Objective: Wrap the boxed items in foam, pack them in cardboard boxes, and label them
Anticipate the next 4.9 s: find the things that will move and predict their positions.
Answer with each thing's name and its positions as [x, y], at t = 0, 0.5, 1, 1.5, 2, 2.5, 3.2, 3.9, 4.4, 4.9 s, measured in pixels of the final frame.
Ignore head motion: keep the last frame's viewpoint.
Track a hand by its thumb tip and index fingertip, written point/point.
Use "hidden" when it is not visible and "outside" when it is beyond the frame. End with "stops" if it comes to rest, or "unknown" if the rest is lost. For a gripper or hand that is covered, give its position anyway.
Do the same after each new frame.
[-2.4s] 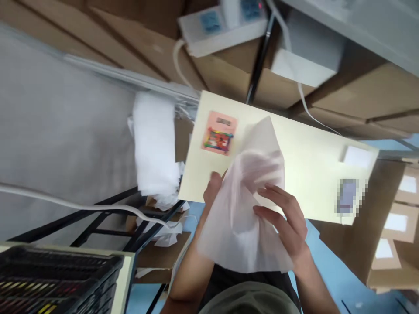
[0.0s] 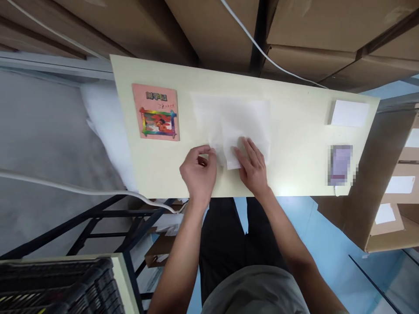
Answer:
white translucent foam sheet: [232, 129] [220, 128] [249, 125] [245, 127] stops
pink booklet with colorful cover: [156, 113] [156, 113] [156, 113] [156, 113] [156, 113] [156, 113] [143, 120] [215, 130] stops
left hand: [211, 151]/[212, 149] [204, 145]/[195, 131] [227, 147]/[219, 136] [229, 138]/[216, 128] [246, 137]/[228, 114] [223, 142]/[215, 118] [126, 115]/[132, 129] [197, 130]/[199, 126] [189, 135]/[182, 127] [195, 135]/[189, 133]
right hand: [242, 162]/[231, 148] [230, 158]/[218, 140] unknown

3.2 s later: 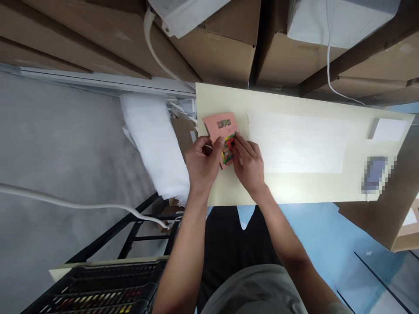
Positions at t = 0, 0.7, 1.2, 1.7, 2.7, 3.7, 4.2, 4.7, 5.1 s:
white translucent foam sheet: [296, 143] [296, 143] [296, 143] [298, 141] [303, 141] [311, 140] [321, 139] [309, 144] [300, 145]
pink booklet with colorful cover: [223, 137] [276, 144] [274, 143] [274, 142] [275, 140] [283, 144] [305, 142] [299, 146] [296, 146]
left hand: [224, 136]/[220, 146] [266, 145]/[263, 141] [253, 148]/[249, 141] [259, 148]/[255, 146] [272, 144]/[265, 139] [280, 149]/[278, 143] [315, 141]/[316, 135] [316, 117]/[305, 125] [315, 132]/[308, 128]
right hand: [236, 150]/[229, 137] [286, 146]/[285, 140] [285, 152]/[289, 138] [277, 155]/[280, 144] [268, 156]/[276, 142] [282, 163]/[282, 146] [302, 163]/[296, 155] [302, 163]/[293, 159] [297, 165]/[293, 156]

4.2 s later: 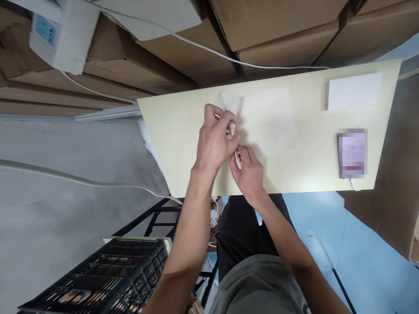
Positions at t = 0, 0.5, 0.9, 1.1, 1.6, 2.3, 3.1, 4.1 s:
white translucent foam sheet: [252, 124] [250, 132] [250, 135] [250, 135] [244, 134] [263, 135] [270, 139] [167, 134]
pink booklet with colorful cover: [230, 131] [235, 137] [241, 136] [241, 135] [237, 134] [260, 137] [269, 140] [167, 136]
left hand: [238, 129]/[233, 121] [244, 101]/[239, 112] [257, 117]/[248, 115] [254, 124]/[241, 110] [233, 140]/[223, 139] [259, 154]/[260, 145] [257, 139]/[257, 136] [159, 148]/[160, 137]
right hand: [233, 154]/[231, 146] [237, 154]/[238, 151] [246, 156]/[247, 148] [250, 154]/[249, 150] [251, 155]/[249, 155] [264, 152]/[261, 151] [281, 150]/[279, 146] [175, 141]/[179, 138]

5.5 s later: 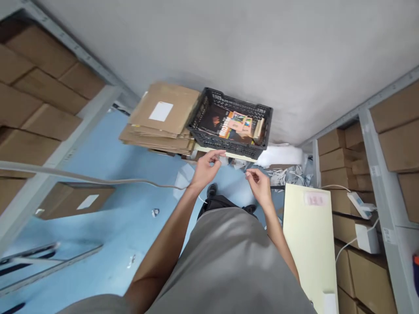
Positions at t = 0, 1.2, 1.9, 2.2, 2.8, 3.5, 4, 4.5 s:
brown cardboard box with white label: [165, 109] [118, 90] [218, 133] [268, 181] [340, 263] [344, 261] [359, 261] [366, 273]
left hand: [219, 163]/[225, 153] [137, 102]/[138, 116] [198, 128]/[201, 131] [241, 160]/[240, 159] [311, 216]/[314, 200] [323, 224]/[324, 218] [321, 224]/[323, 223] [332, 228]/[330, 228]
right hand: [247, 173]/[245, 173] [162, 135]/[172, 142] [273, 172]/[291, 173] [293, 224]/[301, 222] [320, 294]/[321, 296] [316, 282]/[318, 286] [341, 291]/[330, 288] [335, 295]/[330, 289]

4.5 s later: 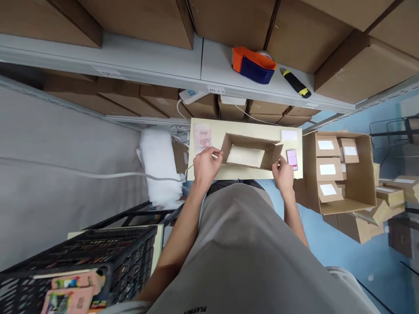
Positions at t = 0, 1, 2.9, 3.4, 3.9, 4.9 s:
brown cardboard box with white label: [251, 153] [266, 147] [254, 144] [250, 148] [249, 146] [255, 146]
left hand: [221, 153]/[220, 155] [241, 157]/[240, 154] [233, 136]/[236, 140] [225, 144]/[230, 144] [224, 139]/[232, 144] [233, 141]/[236, 142]
right hand: [274, 162]/[272, 159] [267, 134]/[267, 132] [270, 140]/[260, 143] [267, 145]/[258, 146] [264, 141]/[254, 145] [271, 141]/[262, 145]

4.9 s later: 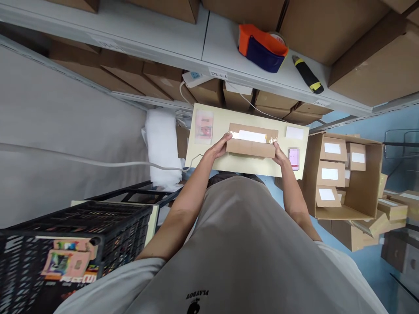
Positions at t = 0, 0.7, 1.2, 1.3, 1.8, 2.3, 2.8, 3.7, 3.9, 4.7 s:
brown cardboard box with white label: [252, 141] [253, 137] [247, 145] [247, 145] [232, 153] stops
orange and blue tape dispenser: [262, 49] [262, 49] [262, 49] [262, 49] [262, 49] [258, 47] [244, 127] [251, 139] [251, 142] [265, 151]
left hand: [233, 133]/[237, 135] [233, 127]/[236, 132] [229, 137]/[221, 133] [229, 136]/[221, 130] [237, 113]/[240, 102] [240, 90]/[243, 90] [239, 140]/[235, 136] [234, 140]/[232, 120] [238, 144]/[237, 135] [205, 142]/[205, 142]
right hand: [273, 138]/[263, 141] [269, 133]/[264, 133] [264, 144]/[265, 146] [264, 143]/[268, 143] [261, 110]/[268, 95] [260, 65]/[265, 52] [240, 137]/[245, 131] [246, 152]/[246, 143] [251, 152]/[248, 144] [262, 161]/[268, 156]

